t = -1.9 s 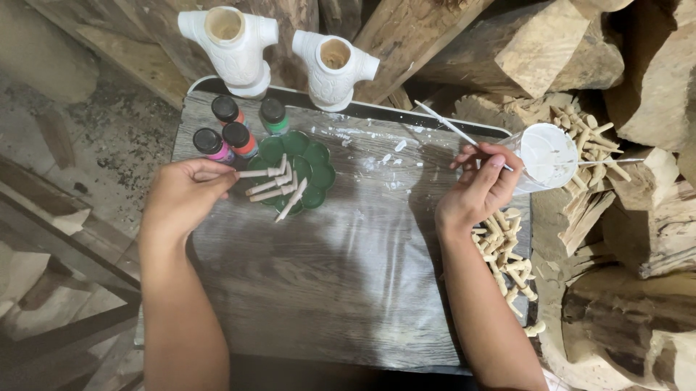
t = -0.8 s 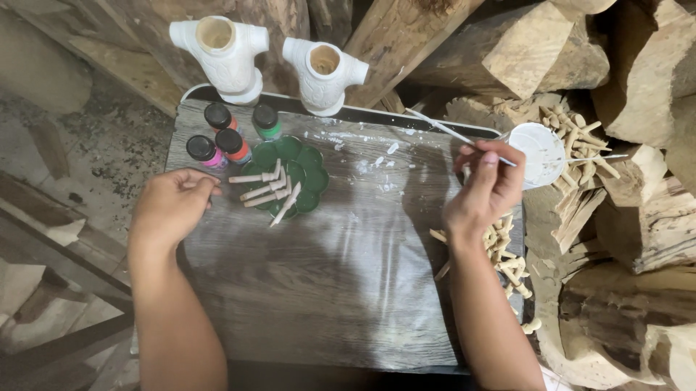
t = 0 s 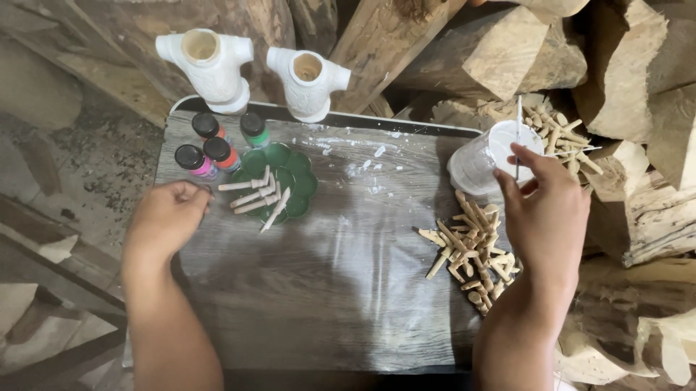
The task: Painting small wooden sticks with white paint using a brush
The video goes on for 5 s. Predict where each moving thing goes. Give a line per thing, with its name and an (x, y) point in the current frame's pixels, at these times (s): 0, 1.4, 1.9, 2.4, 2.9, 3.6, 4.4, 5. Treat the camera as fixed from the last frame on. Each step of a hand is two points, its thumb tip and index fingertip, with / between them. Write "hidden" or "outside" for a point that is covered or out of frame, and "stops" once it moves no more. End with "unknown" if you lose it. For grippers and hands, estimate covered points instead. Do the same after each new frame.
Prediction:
carved wooden stick with flattened tip: (434, 237) (434, 237) (425, 230) (428, 223) (431, 215) (380, 189) (361, 193) (363, 196)
unpainted L-shaped wooden stick: (440, 261) (440, 261) (440, 261) (417, 234) (417, 257) stops
left hand: (201, 199)/(209, 213) (363, 234)/(368, 234) (361, 230)/(366, 227) (361, 232)/(366, 228) (361, 231)/(368, 228) (364, 224)/(369, 226) (373, 215)/(371, 206) (373, 222)/(373, 216)
right hand: (497, 172)/(514, 146) (467, 182)/(477, 175) (423, 241)/(420, 233) (424, 213)/(419, 204) (437, 219)/(435, 207) (401, 205)/(393, 195) (373, 226)/(371, 214) (511, 166)/(526, 168)

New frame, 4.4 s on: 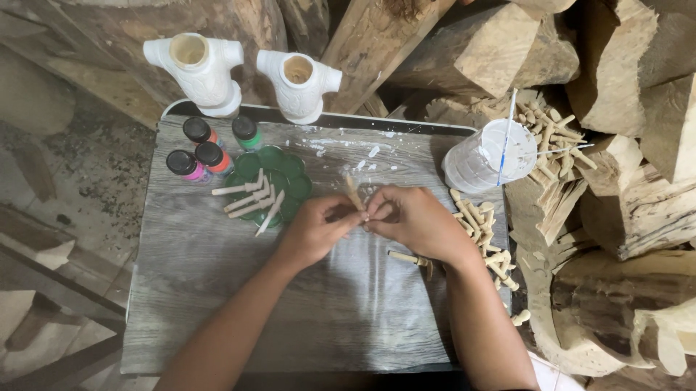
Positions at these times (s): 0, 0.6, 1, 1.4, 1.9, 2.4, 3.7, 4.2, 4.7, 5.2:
thin paintbrush with blue handle: (507, 137) (506, 134) (507, 130) (541, 118) (547, 137) (597, 130) (510, 136) (506, 135) (504, 137) (561, 131)
right hand: (367, 227)/(365, 215) (502, 165)/(517, 166) (486, 169)/(507, 170) (538, 156)/(522, 154) (586, 149)/(573, 141) (674, 149)/(647, 143) (524, 125)/(515, 132) (521, 128)/(510, 133) (523, 125)/(510, 131) (594, 116)/(583, 124)

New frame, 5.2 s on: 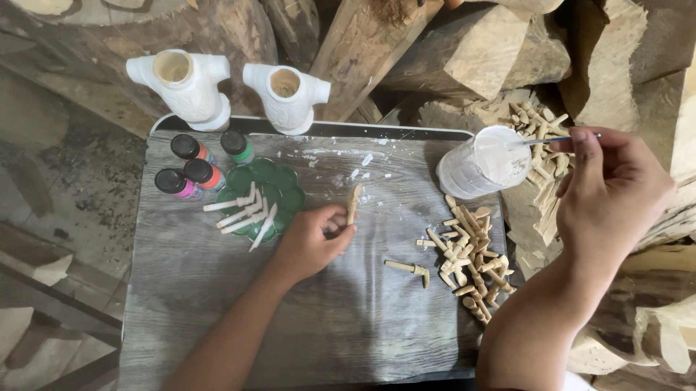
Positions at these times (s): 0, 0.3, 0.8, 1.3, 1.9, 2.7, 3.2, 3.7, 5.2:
thin paintbrush with blue handle: (552, 140) (551, 135) (557, 137) (579, 139) (527, 144) (407, 173) (406, 171) (400, 177) (409, 173)
left hand: (355, 231)/(356, 225) (354, 230)/(355, 226) (355, 230)/(356, 225) (354, 230)/(356, 222) (355, 223)/(353, 207) (346, 218)/(344, 197) stops
right hand: (585, 124)/(575, 132) (582, 125)/(573, 132) (588, 125)/(581, 135) (632, 128)/(621, 134) (601, 128)/(591, 132) (447, 166)/(439, 163) (443, 169)/(437, 164) (434, 174)/(430, 172) (450, 168)/(446, 166)

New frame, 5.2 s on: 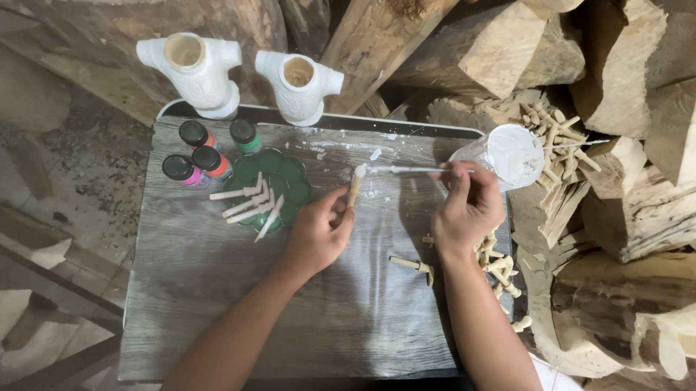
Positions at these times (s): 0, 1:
right hand: (463, 166)/(458, 164) (447, 179)/(447, 176)

